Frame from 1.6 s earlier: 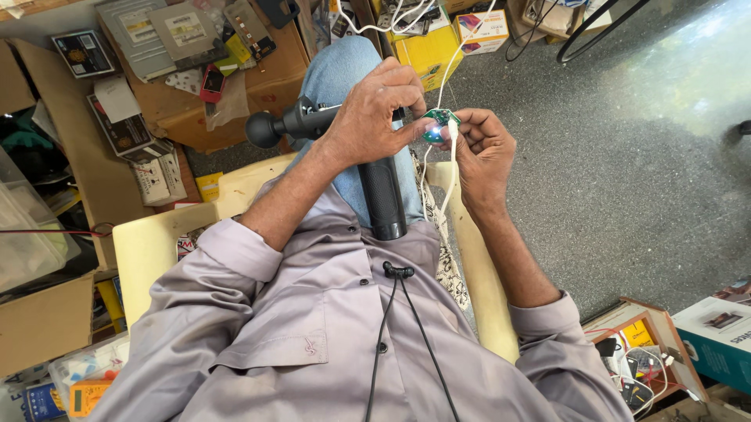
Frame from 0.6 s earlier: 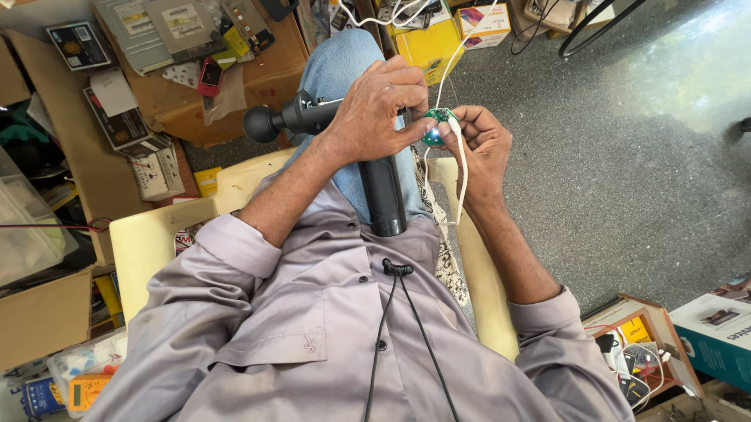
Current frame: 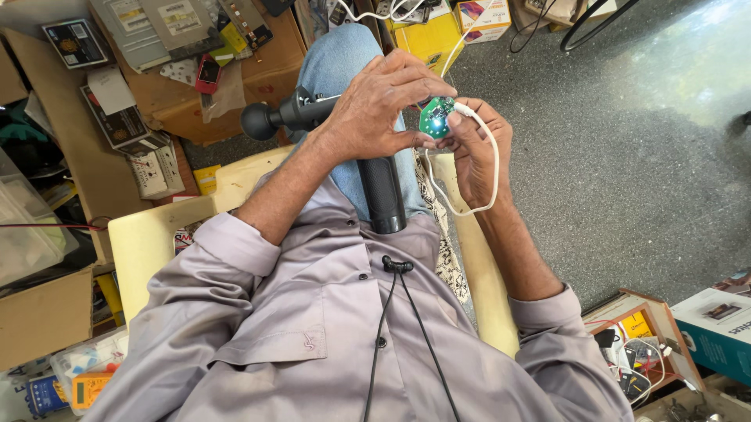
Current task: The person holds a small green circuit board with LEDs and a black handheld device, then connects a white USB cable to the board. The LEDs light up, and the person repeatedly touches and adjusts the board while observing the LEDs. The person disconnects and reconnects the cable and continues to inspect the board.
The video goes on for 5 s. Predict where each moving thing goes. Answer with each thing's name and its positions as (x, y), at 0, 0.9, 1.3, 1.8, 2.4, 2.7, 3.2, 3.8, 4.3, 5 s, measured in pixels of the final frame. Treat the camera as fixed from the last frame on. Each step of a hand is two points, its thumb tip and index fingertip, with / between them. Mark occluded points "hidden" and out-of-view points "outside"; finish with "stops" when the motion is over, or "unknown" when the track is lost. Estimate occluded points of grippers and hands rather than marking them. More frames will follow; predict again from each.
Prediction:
white USB cable: (496, 168) (495, 170) (500, 170) (498, 169) (485, 174) (483, 174) (477, 177) (491, 170) (548, 130) (544, 117)
left hand: (433, 149)/(453, 93) (438, 161)/(435, 102) (433, 162)/(431, 106) (434, 152)/(430, 105) (434, 153)/(446, 101) (432, 152)/(447, 104) (433, 150)/(450, 105) (437, 152)/(448, 102) (445, 153)/(436, 96) (440, 146)/(437, 94)
right hand: (452, 115)/(451, 108) (443, 125)/(441, 109) (442, 129)/(437, 115) (441, 127)/(435, 112) (451, 126)/(444, 114) (444, 124)/(440, 116) (442, 127)/(441, 119) (447, 123)/(443, 110) (579, 98)/(564, 99) (433, 138)/(455, 106)

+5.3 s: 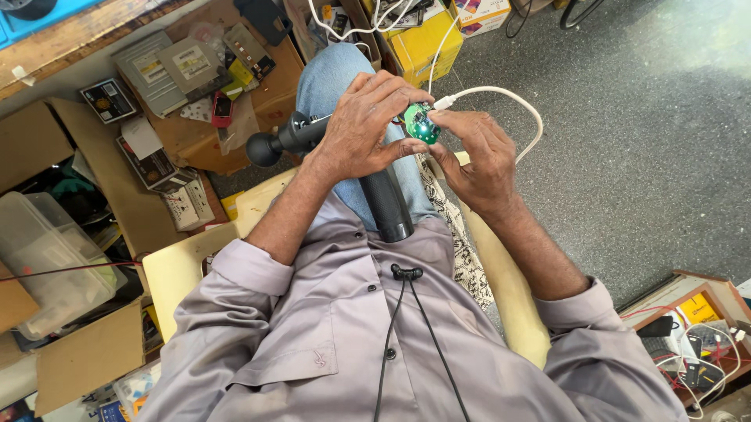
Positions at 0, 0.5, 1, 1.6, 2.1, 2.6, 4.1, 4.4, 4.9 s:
white USB cable: (536, 114) (530, 116) (526, 116) (501, 150) (500, 151) stops
left hand: (432, 155)/(426, 101) (430, 154)/(425, 99) (425, 151)/(429, 92) (422, 156)/(433, 99) (423, 160)/(434, 97) (420, 160)/(432, 103) stops
right hand: (425, 145)/(437, 119) (427, 141)/(432, 121) (429, 139)/(434, 119) (438, 125)/(434, 110) stops

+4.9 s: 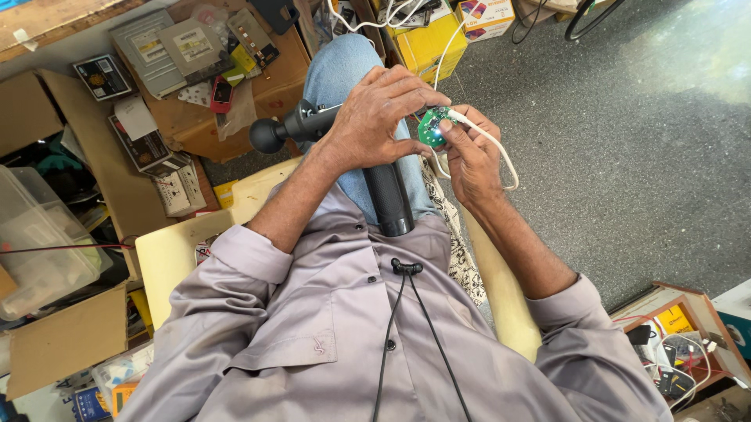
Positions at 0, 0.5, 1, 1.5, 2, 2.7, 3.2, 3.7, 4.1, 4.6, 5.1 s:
small green circuit board: (434, 125) (435, 127) (430, 128) (420, 143) (415, 130) (409, 127) stops
white USB cable: (506, 157) (510, 159) (497, 161) (454, 210) (449, 212) (445, 214) stops
left hand: (428, 161)/(445, 104) (434, 156)/(443, 101) (432, 160)/(424, 100) (404, 144)/(405, 136) (395, 142)/(397, 122) (399, 141)/(398, 131) stops
right hand: (446, 122)/(443, 121) (445, 122)/(442, 115) (433, 134)/(438, 101) (434, 142)/(422, 114) (424, 139)/(426, 109) (408, 144)/(415, 104) (406, 145)/(410, 108) stops

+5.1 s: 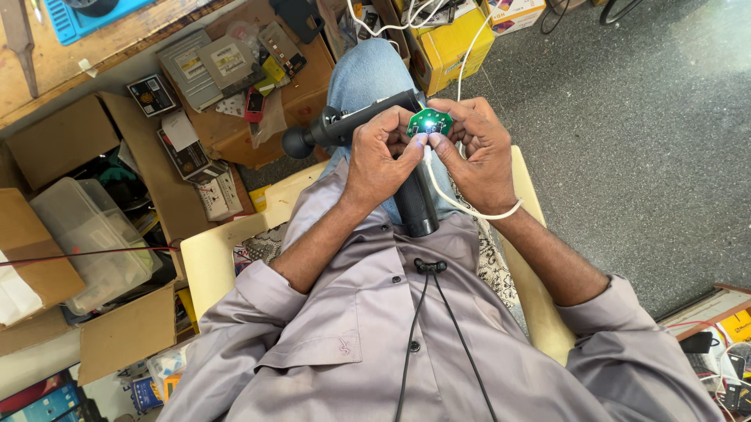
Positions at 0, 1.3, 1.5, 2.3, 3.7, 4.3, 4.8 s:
white USB cable: (472, 212) (474, 210) (473, 206) stops
left hand: (425, 136)/(424, 130) (421, 138)/(425, 128) (414, 132)/(426, 125) (410, 123)/(425, 125) (410, 121)/(421, 127) (410, 124)/(421, 126) (414, 130)/(422, 130)
right hand: (431, 141)/(433, 104) (431, 141)/(433, 102) (432, 139)/(435, 100) (441, 129)/(438, 99) stops

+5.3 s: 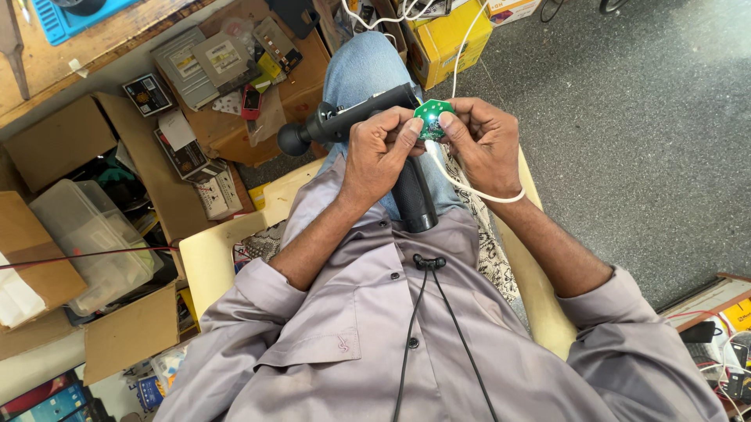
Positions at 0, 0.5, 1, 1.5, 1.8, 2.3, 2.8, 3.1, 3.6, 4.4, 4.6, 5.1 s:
small green circuit board: (433, 118) (433, 117) (444, 106) (469, 81) (465, 78) (461, 89) (456, 92) (455, 92) (452, 96) stops
white USB cable: (476, 193) (478, 196) (485, 180) (537, 121) (544, 107) (529, 117) (520, 119) (504, 130) (530, 122) (525, 121) stops
left hand: (419, 122)/(425, 125) (417, 124)/(423, 121) (415, 127)/(424, 114) (436, 108)/(443, 79) (444, 96)/(446, 83) (438, 98)/(441, 83) (434, 103)/(433, 85) (434, 103)/(433, 84) (438, 110)/(435, 93) stops
right hand: (443, 118)/(438, 111) (444, 126)/(441, 106) (445, 121)/(450, 92) (466, 114)/(466, 63) (462, 104)/(464, 71) (449, 111)/(469, 73) (440, 111)/(466, 72) (436, 112)/(471, 67) (452, 106)/(458, 77) (452, 107)/(456, 82) stops

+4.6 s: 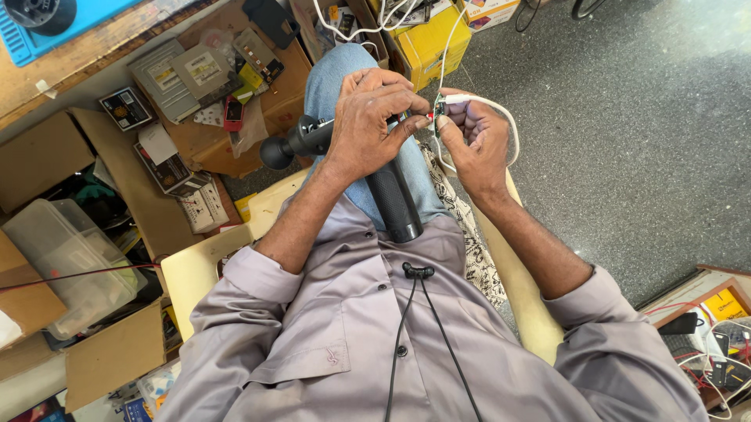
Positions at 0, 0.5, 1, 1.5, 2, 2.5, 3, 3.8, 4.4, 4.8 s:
white USB cable: (515, 132) (513, 134) (506, 144) (502, 148) (510, 130) (518, 118) (503, 108) stops
left hand: (427, 126)/(422, 109) (426, 127)/(422, 113) (409, 136)/(421, 99) (409, 133)/(416, 104) (417, 123)/(417, 100) (418, 126)/(413, 99) (422, 117)/(415, 109) (410, 105)/(410, 95) (414, 107)/(409, 100) (414, 106)/(410, 102)
right hand: (441, 122)/(442, 95) (441, 121)/(441, 95) (443, 115)/(447, 93) (442, 118)/(446, 96) (425, 137)/(439, 93) (428, 132)/(437, 92) (439, 119)/(426, 102) (429, 124)/(431, 91) (423, 127)/(430, 91) (423, 130)/(429, 93)

